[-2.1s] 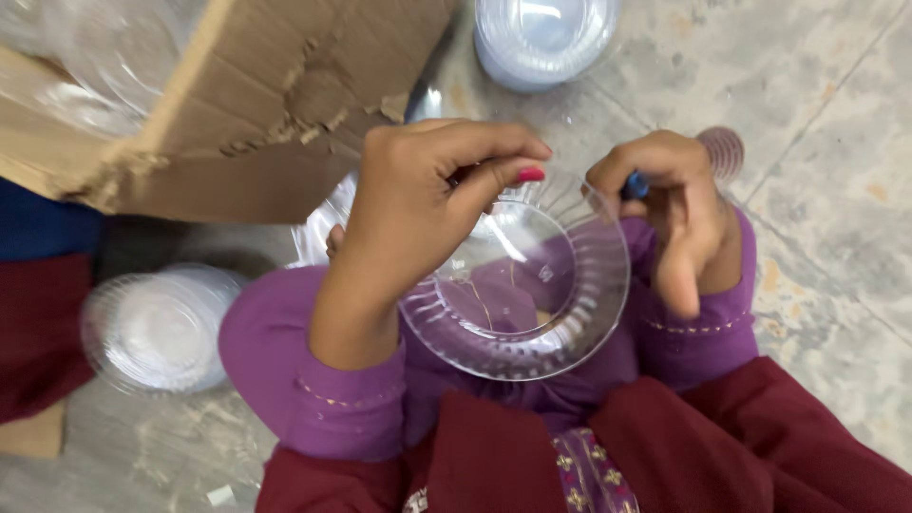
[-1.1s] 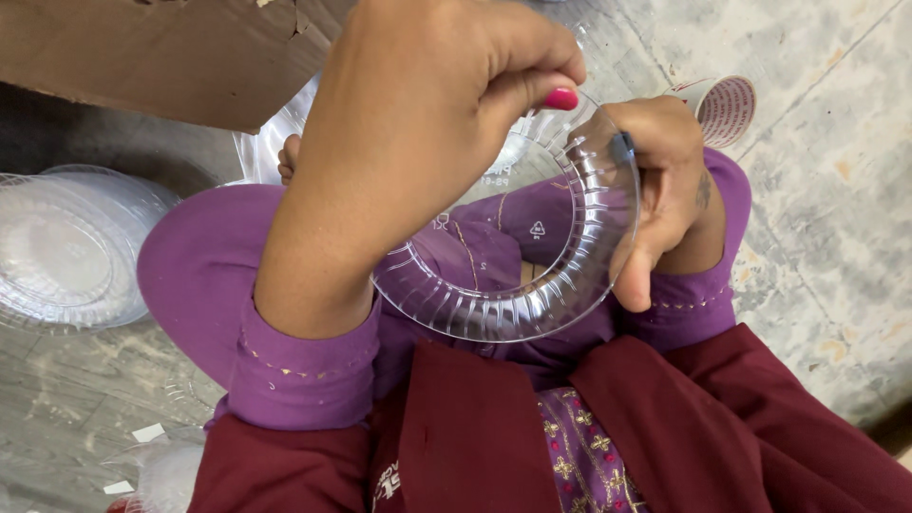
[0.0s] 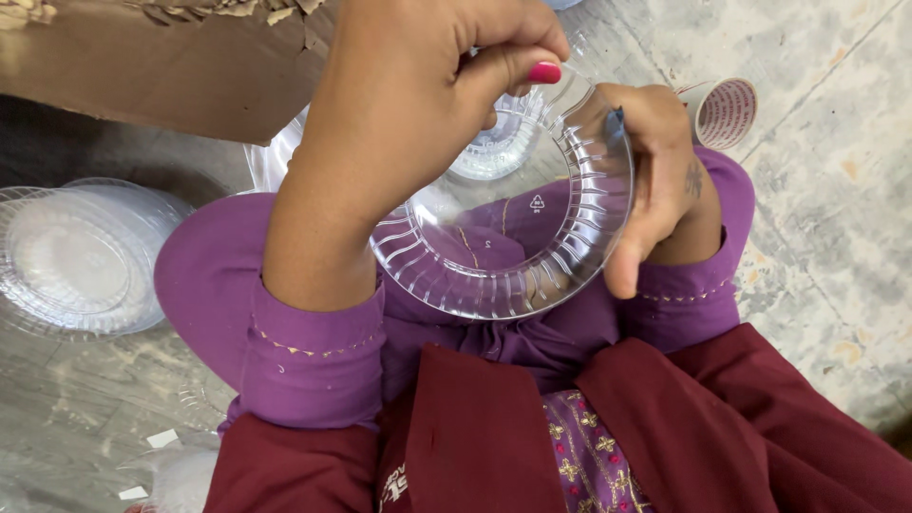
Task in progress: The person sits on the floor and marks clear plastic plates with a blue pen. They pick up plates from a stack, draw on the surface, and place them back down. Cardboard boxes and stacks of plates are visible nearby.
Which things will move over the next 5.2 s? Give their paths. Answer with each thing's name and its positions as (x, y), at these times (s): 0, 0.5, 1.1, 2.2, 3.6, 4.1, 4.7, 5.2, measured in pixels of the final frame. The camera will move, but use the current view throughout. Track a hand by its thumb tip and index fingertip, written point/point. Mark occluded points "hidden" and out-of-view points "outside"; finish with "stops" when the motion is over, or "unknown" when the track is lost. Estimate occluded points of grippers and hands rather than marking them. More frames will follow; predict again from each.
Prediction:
blue pen-like tool: (614, 125) (589, 97) (611, 94) (622, 136) (627, 127) (620, 130) (616, 133) (601, 122)
clear plastic plate: (499, 192) (472, 155) (486, 156) (521, 161) (531, 141) (519, 138) (514, 126) (505, 114)
left hand: (559, 48)/(562, 36) (503, 2)/outside (508, 8)/(514, 6) (537, 45)/(540, 31) (541, 39)/(537, 35) (514, 32)/(504, 45) (474, 32)/(468, 63) (442, 43)/(441, 61)
right hand: (636, 288)/(593, 149) (612, 250)/(591, 137) (615, 231)/(612, 125) (627, 210)/(613, 151) (601, 238)/(610, 137) (596, 220)/(613, 139) (585, 217)/(604, 129) (554, 210)/(592, 110)

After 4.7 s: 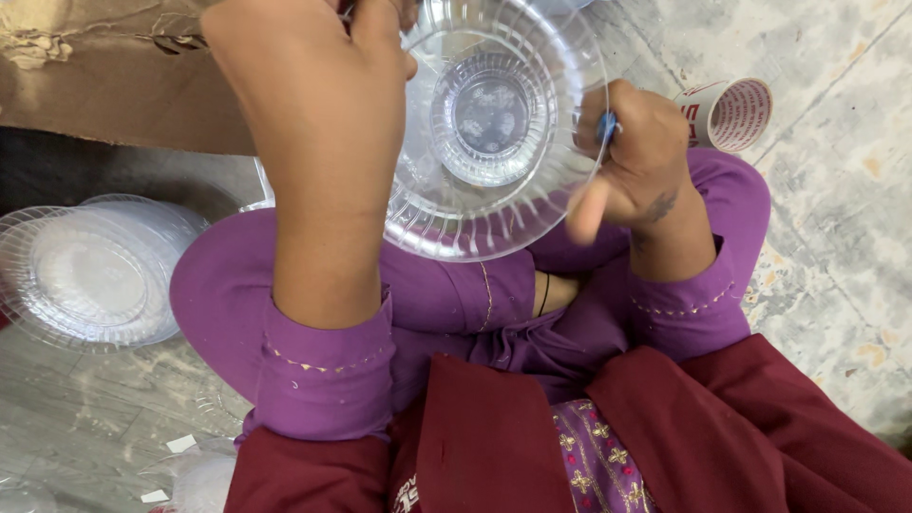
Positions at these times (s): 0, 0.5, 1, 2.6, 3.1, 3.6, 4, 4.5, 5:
blue pen-like tool: (607, 127) (588, 112) (594, 117) (561, 157) (664, 236) (689, 273) (737, 284) (749, 275) (735, 273)
clear plastic plate: (463, 117) (455, 99) (465, 76) hidden hidden outside outside outside outside
clear plastic plate: hidden hidden hidden hidden hidden hidden (491, 148) (488, 143) (500, 168)
left hand: outside/(381, 19) outside/(354, 23) outside/(342, 11) unknown
right hand: (567, 240)/(591, 121) (528, 229)/(577, 97) (534, 188)/(583, 101) (545, 182)/(543, 160) (705, 197)/(677, 202) (724, 229)/(717, 230) (782, 243)/(768, 251) (793, 238)/(777, 246) (782, 236)/(772, 243)

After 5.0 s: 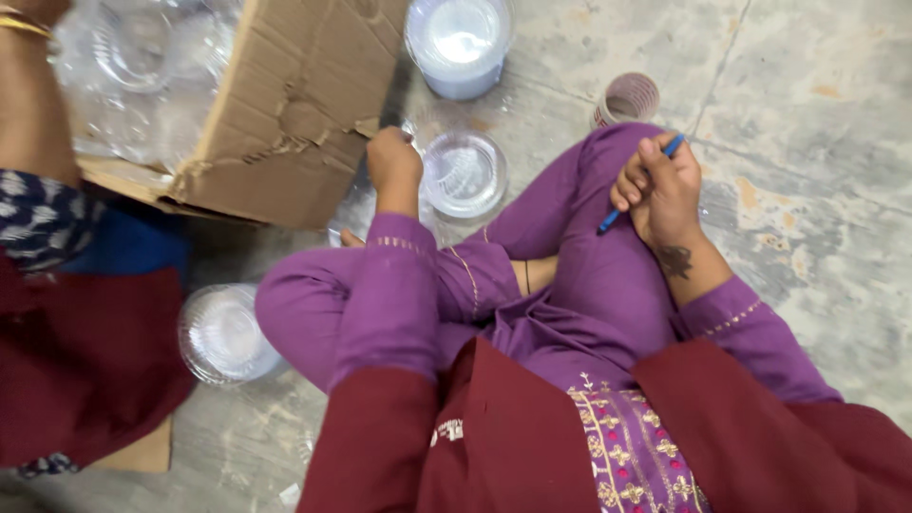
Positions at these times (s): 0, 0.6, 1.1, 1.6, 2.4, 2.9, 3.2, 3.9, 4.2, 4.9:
blue pen-like tool: (641, 182) (541, 59) (659, 47) (690, 50) (589, 47) (540, 58) (506, 65) (550, 87) (536, 88) (514, 45)
clear plastic plate: (459, 171) (400, 106) (493, 4) outside (497, 9) (427, 27) stops
clear plastic plate: hidden (441, 171) (468, 171) (466, 174) (464, 180) (446, 140) (433, 114) (443, 71) (434, 75) (450, 157)
left hand: (403, 139)/(408, 130) (373, 119)/(365, 120) (437, 150)/(438, 146) (424, 168)/(429, 153) (437, 150)/(433, 141) (394, 111)/(393, 97) (365, 99)/(353, 70) (454, 128)/(353, 104) (424, 142)/(337, 104) (389, 116)/(382, 87)
right hand: (651, 142)/(654, 152) (500, 53)/(506, 39) (675, 2)/outside (736, 15)/outside outside unknown

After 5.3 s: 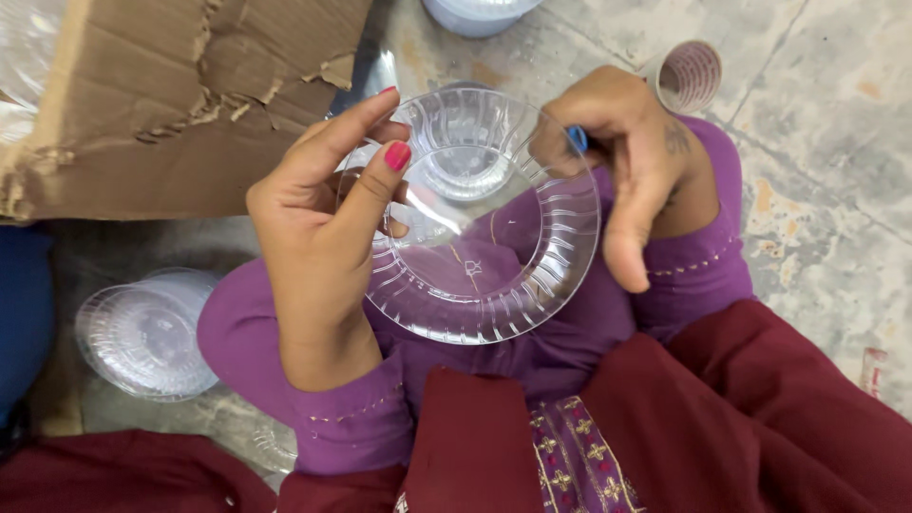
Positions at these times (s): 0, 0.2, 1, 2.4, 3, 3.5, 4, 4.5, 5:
blue pen-like tool: (576, 140) (564, 139) (549, 138) (534, 127) (529, 130) (528, 111) (518, 111) (506, 119) (497, 99)
clear plastic plate: (467, 214) (467, 213) (446, 194) (426, 173) (416, 167) (411, 144) (394, 132) (384, 120) (370, 87)
left hand: (404, 152)/(388, 100) (397, 152)/(379, 102) (375, 133)/(355, 91) (342, 119)/(318, 80) (328, 112)/(305, 77) (312, 103)/(296, 74) (292, 100)/(283, 83) (274, 100)/(257, 81) (231, 93)/(219, 57)
right hand: (663, 271)/(582, 168) (641, 282)/(570, 166) (569, 273)/(557, 156) (557, 214)/(541, 148) (530, 185)/(531, 147) (510, 230)/(528, 126) (502, 214)/(501, 108) (482, 174)/(506, 125) (474, 140)/(482, 101)

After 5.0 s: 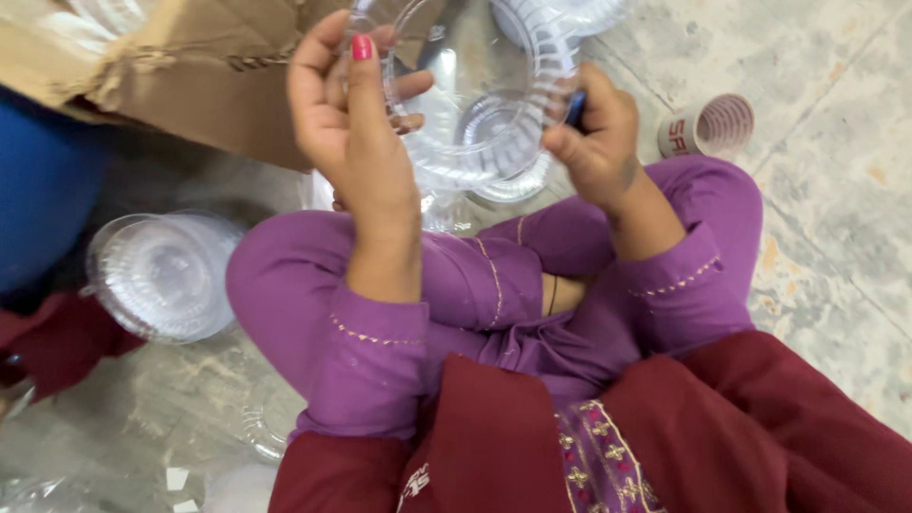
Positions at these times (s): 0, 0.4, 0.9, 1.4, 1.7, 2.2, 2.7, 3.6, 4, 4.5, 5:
blue pen-like tool: (574, 108) (633, 63) (640, 73) (696, 73) (693, 91) (692, 98) (672, 97) (617, 65) (649, 64) (621, 66) (677, 68)
clear plastic plate: (459, 74) (541, 23) outside stops
clear plastic plate: (502, 147) (502, 147) (502, 147) (494, 164) (496, 161) (492, 164) (502, 164) (529, 99) (578, 33) (544, 27) (588, 124)
left hand: (353, 45)/(344, 13) (414, 52)/(437, 46) (473, 151)/(457, 130) (437, 107)/(447, 101) (435, 88)/(447, 89) (432, 94)/(444, 93) (445, 106)/(448, 98) (453, 31)/(451, 7) (527, 64)/outside (486, 27)/outside (551, 77)/(553, 2)
right hand: (549, 138)/(556, 109) (626, 14)/(620, 40) outside/(620, 21) outside outside/(717, 12) outside/(722, 19) outside/(670, 15) (578, 41)/outside (643, 9)/outside (595, 32)/outside (636, 77)/outside

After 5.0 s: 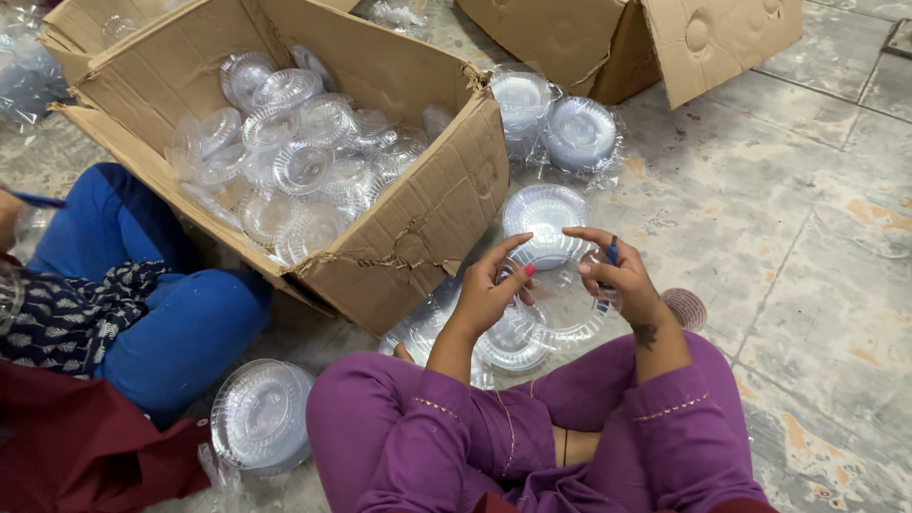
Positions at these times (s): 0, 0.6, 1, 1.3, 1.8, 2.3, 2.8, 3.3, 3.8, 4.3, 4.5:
clear plastic plate: (553, 292) (540, 287) (560, 237) (586, 226) (561, 238) (550, 265) (552, 316) (545, 306) (555, 307) stops
left hand: (531, 272)/(528, 237) (481, 238)/(504, 231) (494, 243)/(502, 231) (557, 269)/(523, 230) (517, 250)/(501, 222) (486, 243)/(503, 226) (497, 263)/(533, 249) (480, 246)/(513, 246) (529, 265)/(533, 247) stops
right hand: (583, 269)/(567, 231) (569, 265)/(563, 227) (595, 241)/(611, 212) (613, 237)/(637, 214) (593, 242)/(611, 213) (578, 256)/(579, 219) (572, 283)/(555, 250) (569, 273)/(557, 245) (574, 271)/(560, 245) (577, 267)/(565, 243) (578, 265)/(566, 242)

